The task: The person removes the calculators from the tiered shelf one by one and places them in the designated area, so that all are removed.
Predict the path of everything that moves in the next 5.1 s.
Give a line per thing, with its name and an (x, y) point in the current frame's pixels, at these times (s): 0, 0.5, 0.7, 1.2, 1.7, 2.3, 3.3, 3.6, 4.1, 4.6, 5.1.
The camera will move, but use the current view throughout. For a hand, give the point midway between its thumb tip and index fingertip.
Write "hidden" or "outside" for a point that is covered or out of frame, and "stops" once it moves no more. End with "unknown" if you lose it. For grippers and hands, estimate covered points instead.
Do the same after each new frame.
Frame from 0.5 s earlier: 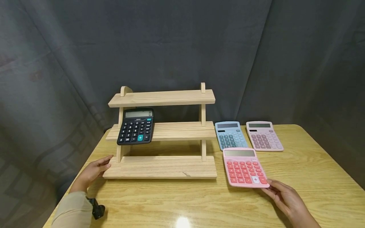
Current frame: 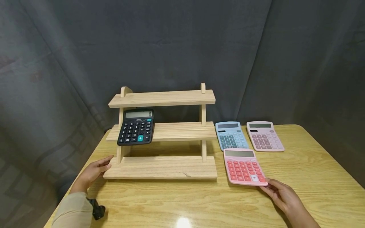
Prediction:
right hand: (270, 179) (270, 179) (271, 181) (270, 181) (268, 178) (267, 169) (231, 155) (220, 150) (203, 144) (190, 141) (177, 138)

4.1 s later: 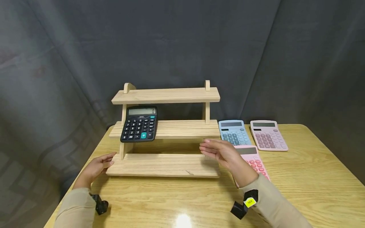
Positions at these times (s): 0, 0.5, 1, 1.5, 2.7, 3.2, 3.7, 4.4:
black calculator: (140, 124) (140, 124) (140, 124) (140, 124) (139, 124) (138, 124) (140, 124) (148, 125)
right hand: (207, 142) (194, 139) (181, 136) (167, 133) (153, 134) (152, 133) (153, 133) (162, 134)

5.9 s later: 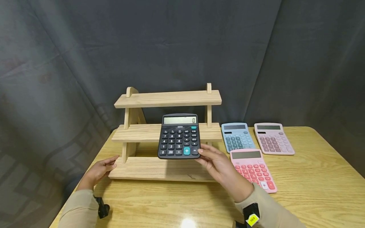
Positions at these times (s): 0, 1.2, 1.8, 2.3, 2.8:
black calculator: (179, 136) (218, 146) (241, 152) (263, 154) hidden
right hand: (200, 149) (242, 160) (267, 168) (291, 174) unknown

